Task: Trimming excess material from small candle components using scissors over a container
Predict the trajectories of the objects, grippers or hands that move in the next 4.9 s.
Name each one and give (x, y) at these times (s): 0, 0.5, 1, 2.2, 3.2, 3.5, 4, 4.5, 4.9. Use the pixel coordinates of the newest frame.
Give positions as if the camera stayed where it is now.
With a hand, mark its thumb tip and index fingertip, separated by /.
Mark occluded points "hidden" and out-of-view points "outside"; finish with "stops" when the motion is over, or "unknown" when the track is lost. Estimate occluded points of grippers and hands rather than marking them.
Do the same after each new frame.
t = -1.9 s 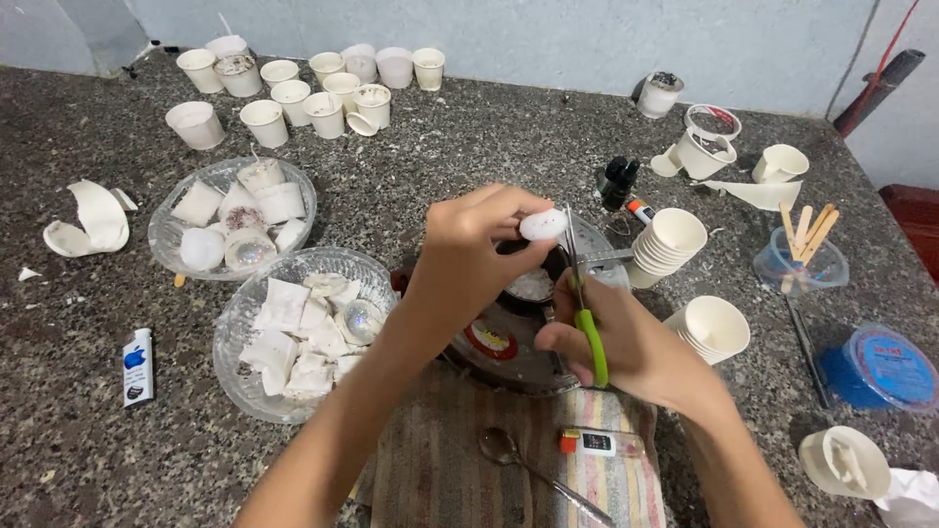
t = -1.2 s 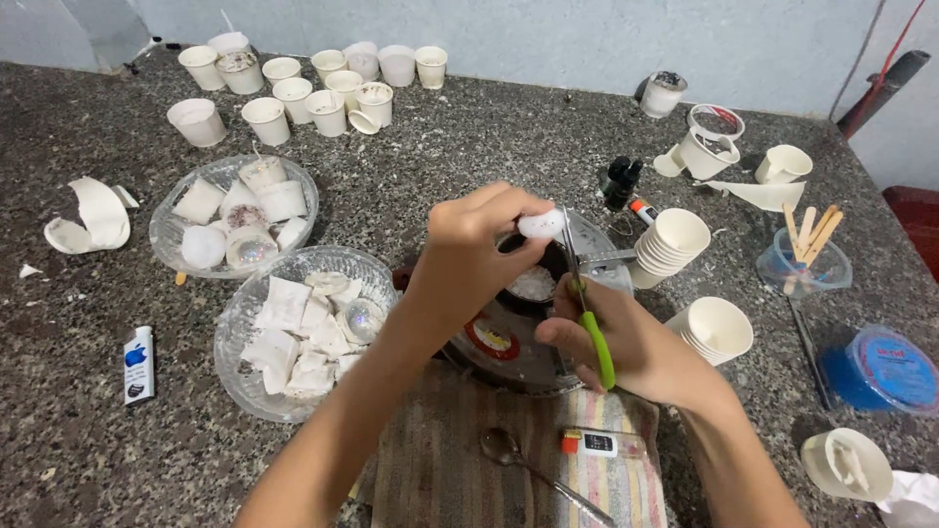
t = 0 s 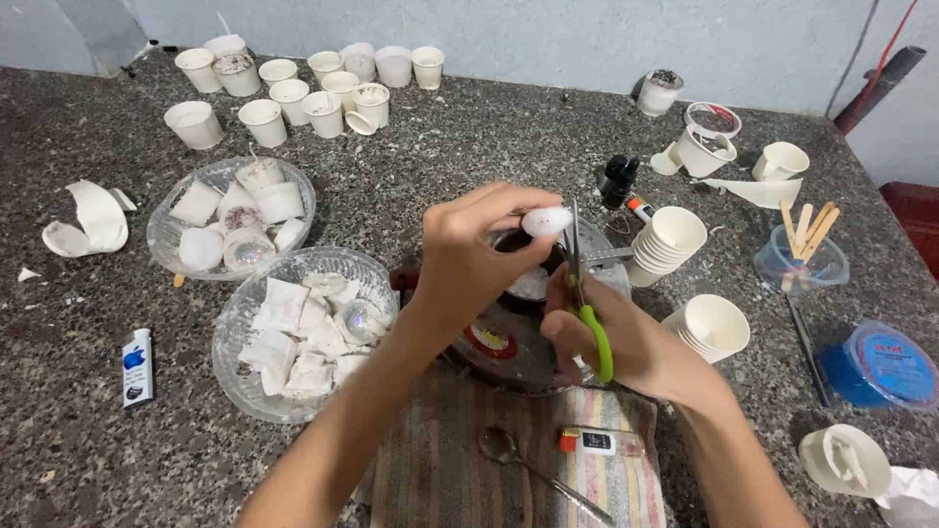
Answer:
small white wax candle piece: (546, 221) (535, 210) (542, 201) (557, 229) (525, 224) (525, 218) (527, 221) (530, 219) (536, 230)
left hand: (563, 224)/(563, 202) (549, 224)/(538, 189) (549, 221)/(535, 178) (570, 240)/(560, 226) (537, 232)/(523, 223) (533, 229)/(521, 212) (540, 234)/(524, 211) (542, 233)/(529, 206) (546, 242)/(537, 218)
right hand: (540, 324)/(544, 334) (543, 306)/(553, 338) (557, 293)/(544, 332) (555, 304)/(552, 319) (530, 311)/(541, 334) (542, 312)/(539, 336) (542, 307)/(545, 334) (549, 301)/(555, 339) (560, 304)/(551, 352)

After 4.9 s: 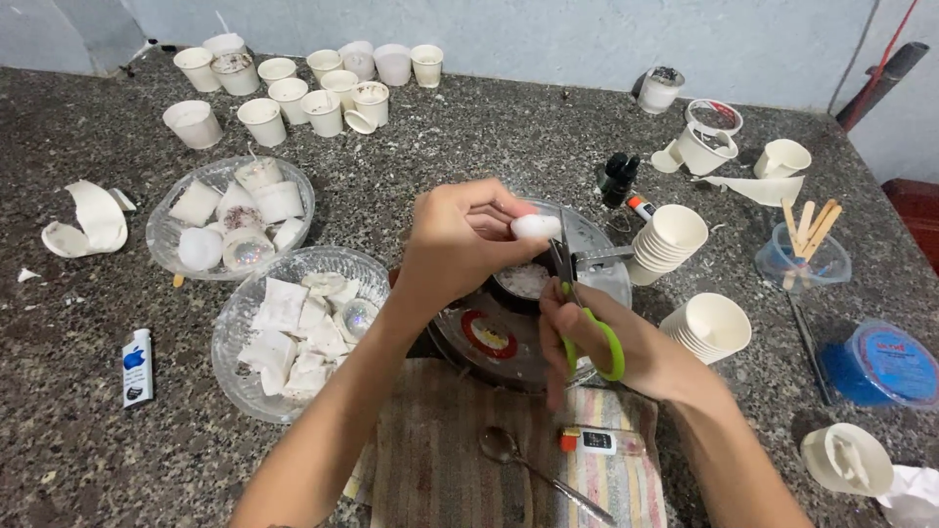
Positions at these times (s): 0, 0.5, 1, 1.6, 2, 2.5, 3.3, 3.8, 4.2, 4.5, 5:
small white wax candle piece: (536, 227) (531, 225) (526, 216) (537, 227) (530, 220) (528, 218) (534, 218) (542, 211) (539, 204) (536, 209) (542, 229)
left hand: (546, 240)/(537, 216) (540, 237)/(533, 214) (541, 234)/(526, 202) (543, 232)/(542, 210) (535, 227)/(538, 200) (535, 230)/(534, 200) (543, 234)/(538, 202) (548, 227)/(538, 195) (541, 203)/(543, 199) (544, 216)/(544, 194) (555, 229)/(554, 228)
right hand: (560, 303)/(551, 351) (553, 301)/(550, 347) (543, 303)/(538, 342) (556, 297)/(546, 348) (552, 304)/(554, 344) (550, 298)/(551, 340) (545, 300)/(544, 334) (564, 289)/(550, 326) (563, 292)/(548, 322) (552, 315)/(534, 344) (549, 307)/(550, 342)

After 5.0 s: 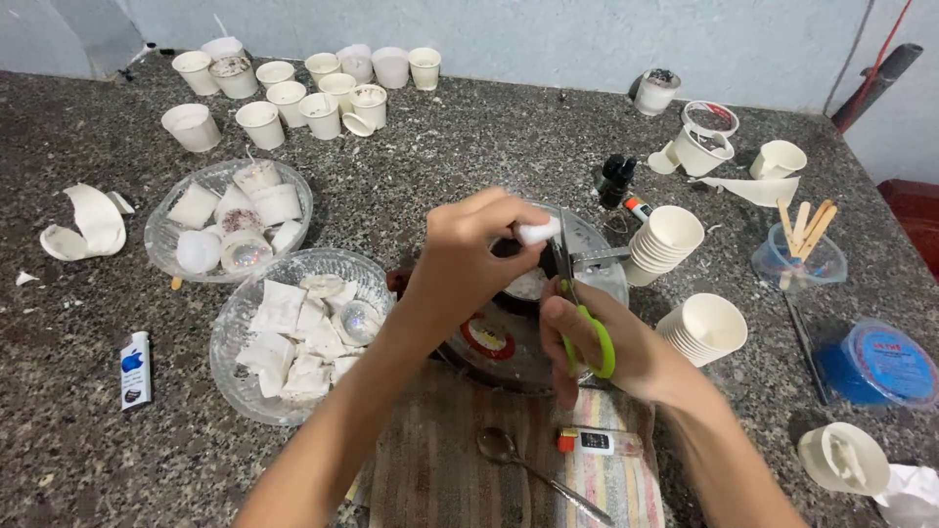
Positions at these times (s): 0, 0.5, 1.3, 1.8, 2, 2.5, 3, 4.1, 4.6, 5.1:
small white wax candle piece: (538, 230) (532, 232) (540, 236) (524, 223) (522, 221) (530, 224) (527, 218) (527, 215) (538, 227) (534, 224)
left hand: (551, 231)/(550, 229) (540, 232)/(529, 237) (557, 234)/(543, 233) (539, 237)/(520, 216) (539, 235)/(520, 212) (544, 238)/(528, 211) (539, 231)/(524, 204) (525, 217)/(529, 200) (543, 233)/(542, 207) (548, 234)/(541, 201)
right hand: (546, 308)/(548, 343) (536, 306)/(530, 342) (546, 315)/(543, 358) (530, 308)/(523, 338) (526, 308)/(528, 338) (539, 315)/(530, 350) (524, 304)/(532, 335) (529, 306)/(528, 337) (537, 310)/(534, 348) (540, 307)/(533, 346)

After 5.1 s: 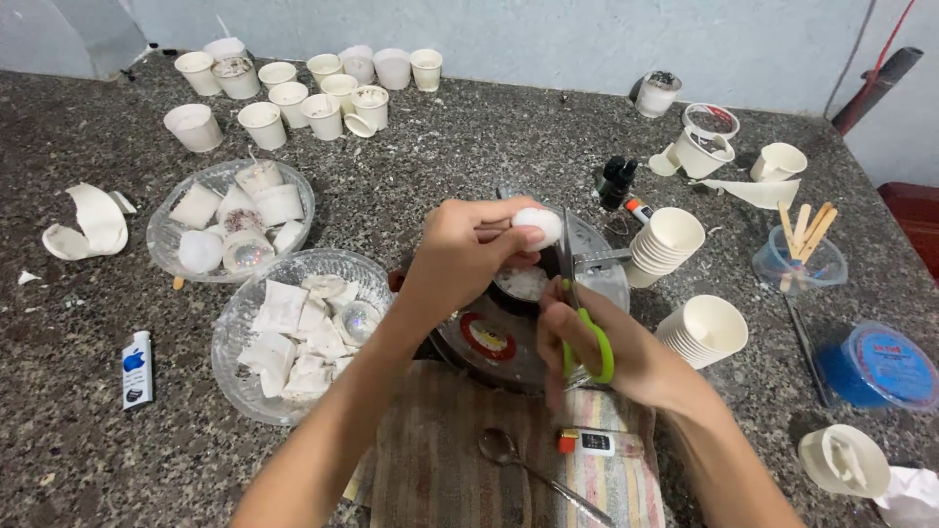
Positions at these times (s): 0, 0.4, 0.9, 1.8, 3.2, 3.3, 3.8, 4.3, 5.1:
left hand: (551, 235)/(544, 203) (548, 227)/(545, 209) (562, 234)/(555, 218) (553, 236)/(556, 216) (541, 236)/(539, 228) (544, 242)/(543, 227) (543, 245)/(539, 233) (544, 240)/(539, 196) (554, 235)/(547, 208)
right hand: (543, 309)/(536, 348) (539, 313)/(541, 350) (545, 314)/(541, 361) (547, 312)/(549, 350) (546, 315)/(550, 348) (552, 324)/(548, 361) (544, 313)/(561, 373) (551, 307)/(544, 343) (537, 306)/(534, 334)

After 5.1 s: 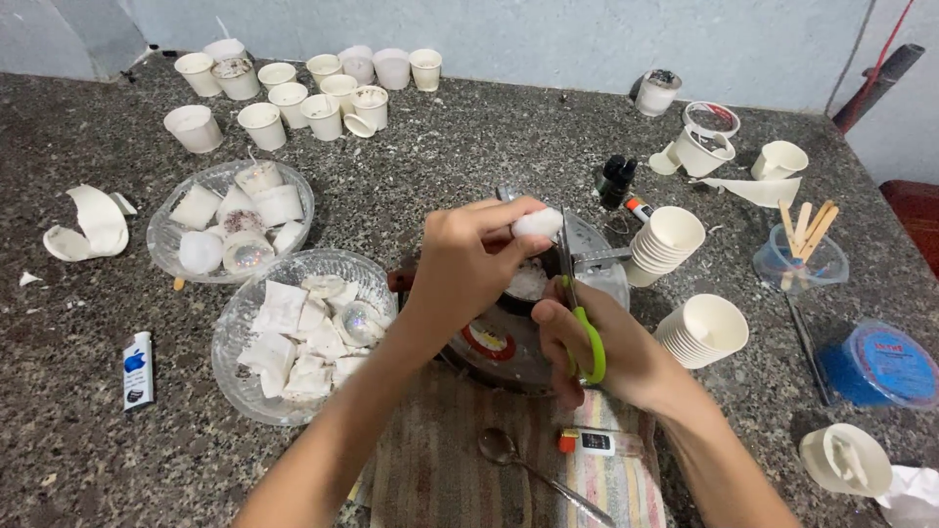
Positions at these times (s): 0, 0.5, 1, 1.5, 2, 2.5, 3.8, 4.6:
left hand: (551, 234)/(544, 207) (553, 234)/(558, 213) (551, 232)/(548, 204) (549, 232)/(551, 208) (548, 237)/(547, 212) (542, 239)/(536, 222) (533, 223)/(540, 218) (556, 232)/(545, 211)
right hand: (534, 306)/(532, 333) (537, 315)/(538, 346) (551, 302)/(544, 335) (553, 310)/(546, 354) (544, 304)/(540, 344) (534, 316)/(545, 361) (535, 308)/(537, 335) (516, 324)/(534, 339)

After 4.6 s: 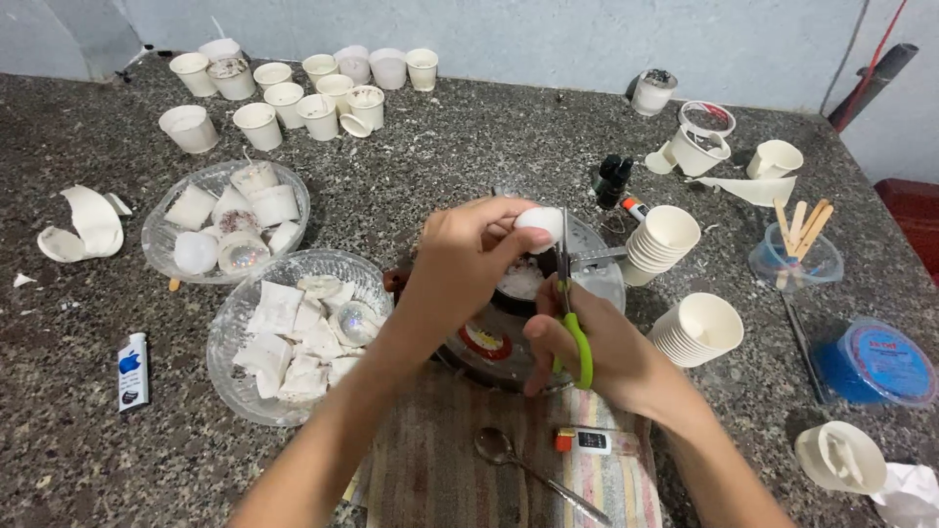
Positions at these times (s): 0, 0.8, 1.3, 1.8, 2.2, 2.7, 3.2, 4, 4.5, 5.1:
right hand: (512, 323)/(531, 339) (543, 296)/(532, 350) (536, 314)/(525, 345) (535, 314)/(536, 347) (539, 311)/(540, 345) (540, 311)/(545, 350) (544, 307)/(542, 339) (533, 317)/(536, 347) (558, 302)/(536, 350) (551, 310)/(548, 356)

